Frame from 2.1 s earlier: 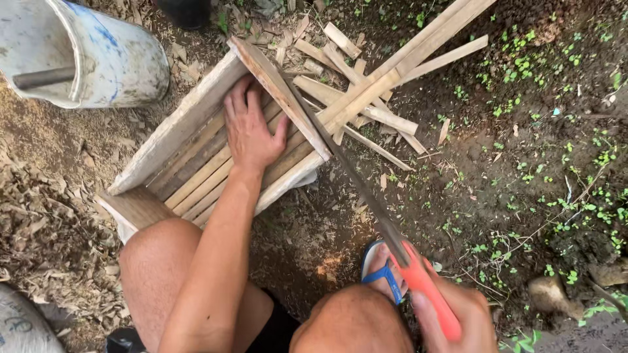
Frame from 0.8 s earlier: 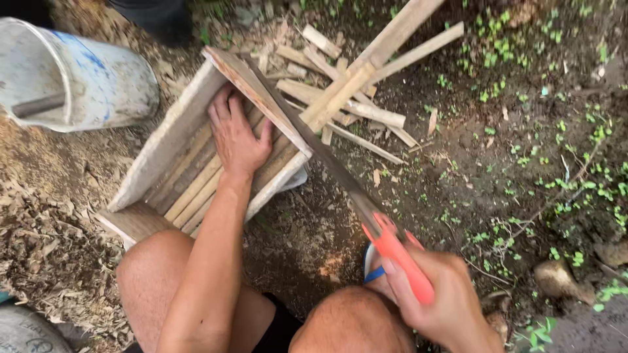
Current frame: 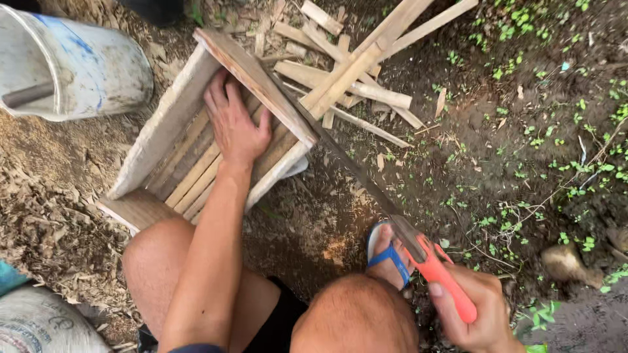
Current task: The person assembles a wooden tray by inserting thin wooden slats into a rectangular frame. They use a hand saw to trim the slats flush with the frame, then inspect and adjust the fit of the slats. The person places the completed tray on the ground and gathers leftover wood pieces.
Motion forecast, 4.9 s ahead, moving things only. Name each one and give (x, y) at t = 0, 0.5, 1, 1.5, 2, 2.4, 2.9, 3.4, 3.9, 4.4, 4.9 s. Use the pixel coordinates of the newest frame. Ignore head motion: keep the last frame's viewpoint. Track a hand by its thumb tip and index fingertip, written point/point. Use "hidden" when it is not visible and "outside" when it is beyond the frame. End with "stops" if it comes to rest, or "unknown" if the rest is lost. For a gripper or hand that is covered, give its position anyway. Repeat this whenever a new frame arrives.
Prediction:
wooden slatted tray: (208, 142) (208, 143) (214, 138) (203, 140) (203, 141) (206, 141) (197, 140) (200, 135) (178, 127) (114, 223) (12, 271)
hand saw with orange handle: (385, 204) (350, 172) (373, 186) (383, 216) (354, 180) (407, 183) (441, 151) (481, 153) (487, 160) (522, 170) (455, 59)
left hand: (269, 108)/(236, 77) (268, 107)/(235, 79) (272, 101)/(240, 78) (263, 102)/(227, 78) (268, 104)/(234, 73) (267, 102)/(234, 76) (255, 128)/(250, 114) (254, 174)/(232, 152) (225, 193)/(191, 155) (180, 255)/(158, 216) (98, 288)/(72, 247)
right hand: (424, 279)/(415, 265) (395, 249)/(405, 251) (406, 244)/(400, 230) (424, 293)/(418, 281) (389, 254)/(389, 249) (436, 271)/(434, 262) (454, 254)/(454, 249) (464, 251)/(475, 264) (453, 244)/(463, 252) (604, 268)/(552, 273) (496, 192)/(472, 172)

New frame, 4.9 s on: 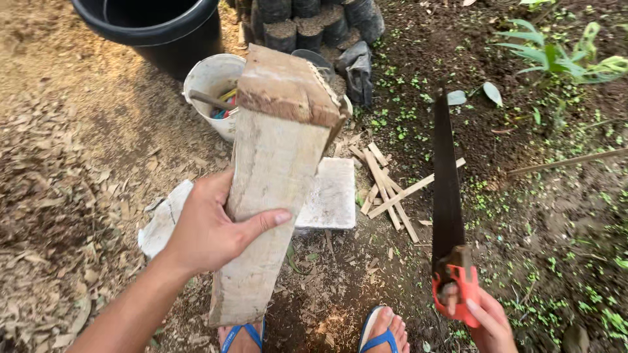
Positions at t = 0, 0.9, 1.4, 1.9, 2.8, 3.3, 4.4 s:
wooden slatted tray: (275, 172) (272, 166) (259, 175) (244, 178) (210, 170) (211, 173) (203, 175)
hand saw with orange handle: (449, 211) (405, 216) (391, 215) stops
thin wooden slat offcut: hidden hidden (316, 193) (288, 202) (277, 285) (394, 222) (359, 206)
left hand: (282, 215)/(277, 184) (279, 210)/(275, 176) (264, 237)/(264, 206) (240, 244)/(240, 217) (194, 206)/(206, 186) (180, 210)/(166, 172) (195, 221)/(174, 170)
right hand: (474, 302)/(454, 289) (409, 270)/(419, 268) (325, 192)/(330, 137) (275, 204)/(289, 169) (269, 278)/(278, 287) (389, 140)/(391, 154) (244, 190)/(250, 175)

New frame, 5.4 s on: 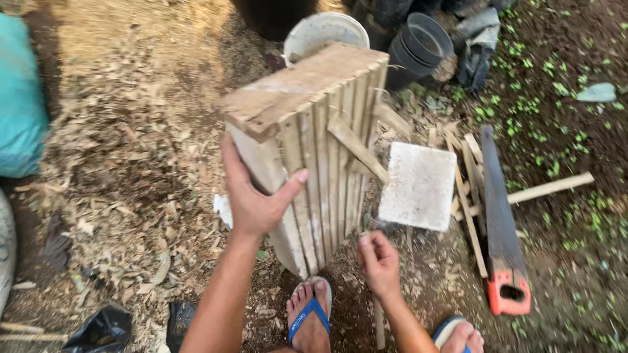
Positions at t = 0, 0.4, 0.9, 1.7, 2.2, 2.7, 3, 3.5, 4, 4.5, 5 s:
wooden slatted tray: (306, 147) (316, 150) (324, 158) (314, 149) (316, 153) (320, 157) (324, 158) (305, 144) (311, 151) (327, 158) (318, 158)
thin wooden slat offcut: (379, 309) (490, 251) (481, 212) (481, 212) (481, 212) (481, 212) (481, 212) hidden hidden hidden hidden
short wooden slat offcut: (357, 149) (357, 149) (374, 165) (370, 217) (478, 229) (472, 226) (472, 226) hidden hidden hidden hidden
short wooden slat offcut: hidden hidden hidden (372, 176) (372, 176) (374, 176) (374, 208) (495, 263) (482, 205) (504, 215) (504, 215)
left hand: (306, 177)/(244, 121) (308, 193)/(254, 136) (321, 189)/(267, 127) (310, 175)/(255, 120) (306, 192)/(255, 131) (316, 195)/(266, 135) (316, 196)/(265, 138) (295, 180)/(243, 130) (304, 188)/(254, 131) (319, 190)/(271, 127) (309, 188)/(258, 128)
right hand: (362, 236)/(359, 246) (507, 168)/(497, 169) (357, 164)/(375, 141) (363, 210)/(358, 211) (489, 151)/(490, 153) (372, 151)/(379, 151) (376, 171)/(367, 181) (529, 218)/(520, 227) (492, 204)/(487, 214) (384, 151)/(399, 113) (376, 198)/(375, 203)

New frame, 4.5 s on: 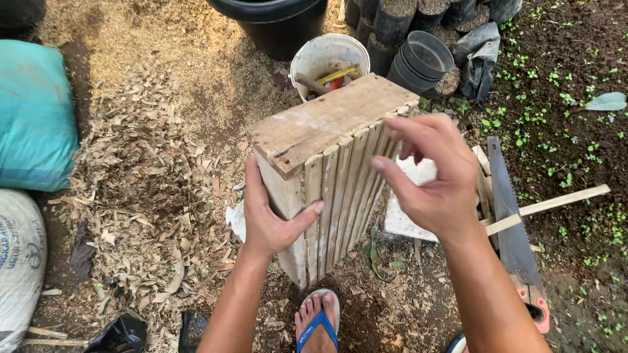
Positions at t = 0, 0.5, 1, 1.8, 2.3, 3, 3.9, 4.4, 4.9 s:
wooden slatted tray: (329, 172) (320, 172) (319, 170) (326, 190) (326, 192) (334, 193) (330, 185) (299, 172) (295, 173)
short wooden slat offcut: hidden hidden hidden (389, 238) (439, 281) hidden (464, 227) stops
left hand: (321, 203)/(275, 143) (312, 201)/(264, 145) (310, 204)/(264, 149) (307, 247)/(259, 187) (312, 260)/(265, 199) (314, 253)/(265, 189) (308, 231)/(267, 172) (282, 198)/(229, 144) (280, 201)/(235, 150)
right hand: (381, 165)/(395, 129) (379, 211)/(378, 215) (394, 141)/(407, 129) (392, 198)/(395, 199) (411, 239)/(411, 238) (418, 201)/(434, 181) (378, 190)/(382, 190) (392, 209)/(390, 205) (338, 148)/(340, 142)

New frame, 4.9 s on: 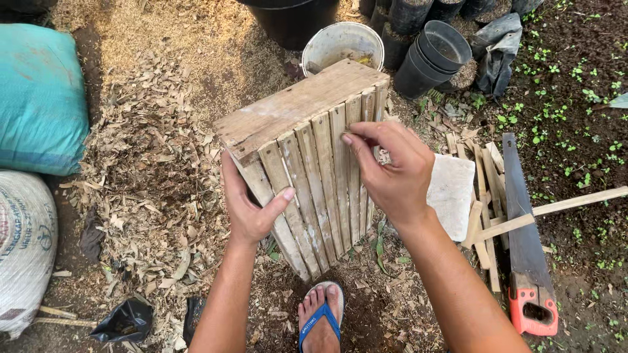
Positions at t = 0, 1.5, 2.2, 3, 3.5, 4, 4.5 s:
wooden slatted tray: (304, 162) (372, 251) (381, 253) stops
left hand: (288, 189)/(243, 137) (323, 189)/(325, 170) (338, 193)/(345, 180) (342, 194)/(345, 181) stops
right hand: (349, 136)/(352, 129) (393, 180)/(386, 178) (488, 219)/(484, 194) (418, 226)/(418, 223) (442, 180)/(446, 165) (407, 156)/(406, 159) (411, 303)/(413, 303)

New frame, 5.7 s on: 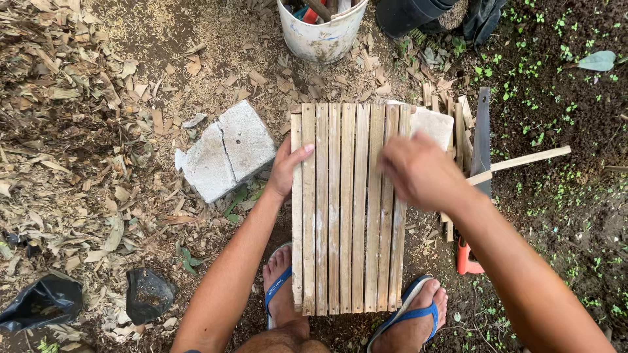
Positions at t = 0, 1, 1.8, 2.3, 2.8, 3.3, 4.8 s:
wooden slatted tray: (349, 208) (342, 207) (347, 205) (350, 203) (351, 201) (355, 201) (358, 195)
right hand: (385, 165)/(386, 167) (413, 134)/(414, 136) (383, 179)/(389, 174) (390, 161)/(393, 158) (395, 152)/(401, 152) (401, 168)/(404, 161) (371, 180)/(376, 140)

